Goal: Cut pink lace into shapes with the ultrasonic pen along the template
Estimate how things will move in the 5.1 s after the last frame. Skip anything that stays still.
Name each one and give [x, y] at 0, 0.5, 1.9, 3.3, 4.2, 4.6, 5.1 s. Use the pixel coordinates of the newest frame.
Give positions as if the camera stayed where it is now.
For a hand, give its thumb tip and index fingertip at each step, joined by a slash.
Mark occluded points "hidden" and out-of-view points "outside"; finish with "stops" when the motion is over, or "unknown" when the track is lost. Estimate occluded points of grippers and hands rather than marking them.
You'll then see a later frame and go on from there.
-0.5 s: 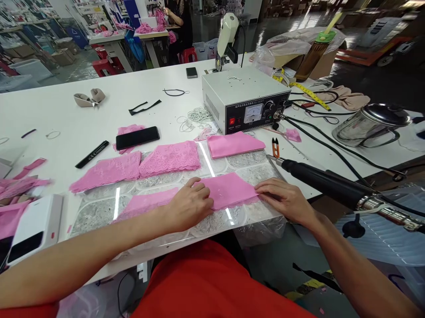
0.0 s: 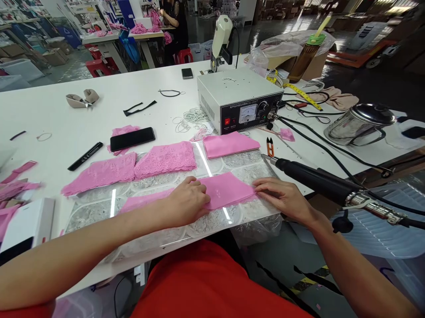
plain pink fabric piece: [224, 190] [227, 189] [219, 198] [214, 189] [223, 186] stops
left hand: [207, 211]/[202, 208] [212, 207]/[203, 207] [121, 228]/[131, 220] [193, 212]/[196, 207] [199, 207]/[199, 208] [200, 205]/[201, 204] [200, 205]/[201, 205]
right hand: [258, 192]/[253, 193] [261, 189]/[256, 192] [180, 196]/[181, 198] [205, 204]/[208, 208] [205, 205]/[209, 209] [203, 206]/[210, 209] [206, 206]/[206, 210]

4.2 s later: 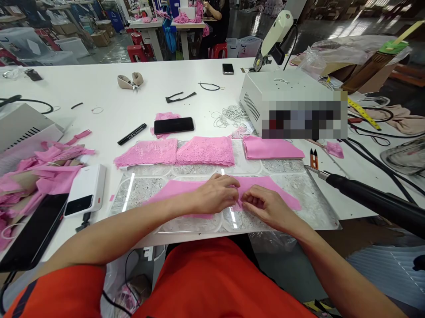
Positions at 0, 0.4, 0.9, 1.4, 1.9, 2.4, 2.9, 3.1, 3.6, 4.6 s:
black ultrasonic cutting pen: [379, 202] [379, 202] [379, 202] [379, 202] [379, 202] [379, 202] [379, 202] [379, 202] outside outside
plain pink fabric piece: [266, 186] [264, 186] [264, 186] [256, 191] [261, 194] stops
left hand: [235, 202]/[234, 202] [236, 200]/[236, 199] [237, 200]/[236, 200] [225, 202]/[237, 202] [251, 199]/[260, 194] [250, 200]/[263, 194] [251, 201]/[263, 194] [253, 202]/[265, 196] stops
right hand: [243, 201]/[246, 205] [241, 201]/[247, 206] [244, 202]/[242, 205] [257, 196]/[251, 196] [317, 208]/[308, 201] [306, 210]/[301, 199] [321, 209]/[321, 199] [342, 199]/[363, 186] outside outside/[411, 215]

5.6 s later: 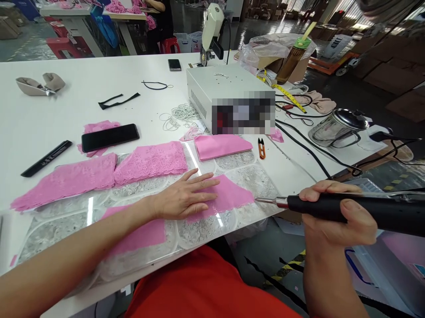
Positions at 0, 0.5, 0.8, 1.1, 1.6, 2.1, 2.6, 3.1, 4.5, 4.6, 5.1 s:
black ultrasonic cutting pen: [355, 210] [348, 209] [317, 217] [297, 222] [248, 234] [239, 240] [235, 240] [216, 249] [189, 263] [188, 263] [192, 254]
left hand: [207, 207]/[216, 198] [189, 215]/[200, 206] [187, 217]/[198, 208] [186, 222]/[197, 212] [181, 241]/[196, 222] [181, 240]/[196, 223] [182, 240]/[196, 222] [143, 252]/[161, 238] [151, 267]/[165, 234] unknown

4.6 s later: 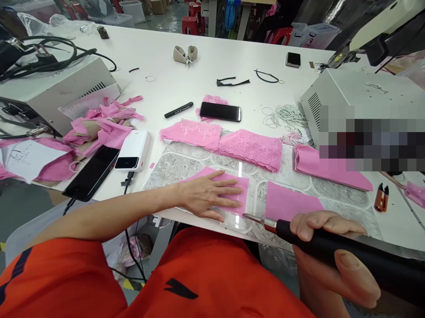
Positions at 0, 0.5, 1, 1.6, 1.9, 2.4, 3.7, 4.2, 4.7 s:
black ultrasonic cutting pen: [352, 258] [342, 250] [283, 225] [217, 197] [213, 195] [209, 197] [252, 169] [247, 172] [242, 171]

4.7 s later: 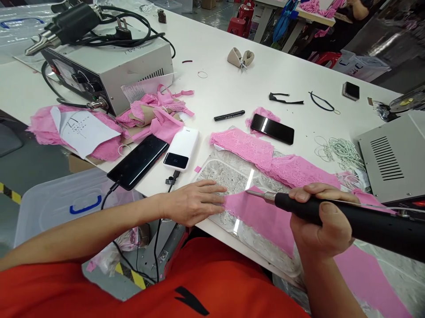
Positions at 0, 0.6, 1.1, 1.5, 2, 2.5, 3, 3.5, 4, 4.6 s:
black ultrasonic cutting pen: [352, 221] [339, 222] [326, 223] [324, 223] outside [418, 240] [414, 238] outside outside outside
left hand: [210, 212]/[224, 215] [211, 215]/[222, 217] [210, 214]/[221, 217] [210, 215]/[221, 217] [218, 208]/[231, 209] [229, 208]/[240, 204] [228, 208]/[240, 204] [228, 209]/[242, 204] [228, 208]/[242, 204] [253, 214]/[262, 213]
right hand: [321, 203]/[320, 201] [311, 206]/[311, 201] [295, 206]/[295, 199] [287, 204]/[288, 201] [398, 223]/[399, 216] [363, 213]/[368, 206] [360, 210]/[363, 207] [394, 231]/[396, 224] [406, 230]/[400, 226] outside

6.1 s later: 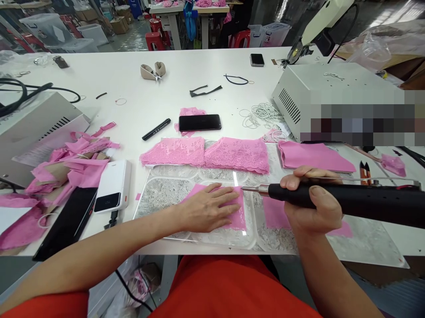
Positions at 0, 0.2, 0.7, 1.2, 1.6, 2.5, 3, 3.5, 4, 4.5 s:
black ultrasonic cutting pen: [342, 198] [342, 197] [341, 197] [352, 208] [350, 211] [346, 214] [359, 232] [357, 231] [395, 204] [387, 198]
left hand: [233, 222]/[238, 208] [234, 223]/[238, 208] [233, 223]/[238, 208] [232, 240]/[240, 222] [231, 247]/[239, 228] [231, 248]/[239, 229] [232, 253]/[241, 235] [232, 253]/[240, 234] [268, 248]/[272, 228] [268, 249]/[274, 227]
right hand: [309, 188]/[308, 178] [309, 187]/[309, 178] [303, 187]/[303, 182] [321, 200]/[320, 189] [321, 203]/[314, 194] [319, 209]/[313, 200] [339, 228]/[327, 211] [326, 225]/[318, 214] [355, 191]/[354, 182] [344, 187]/[345, 177]

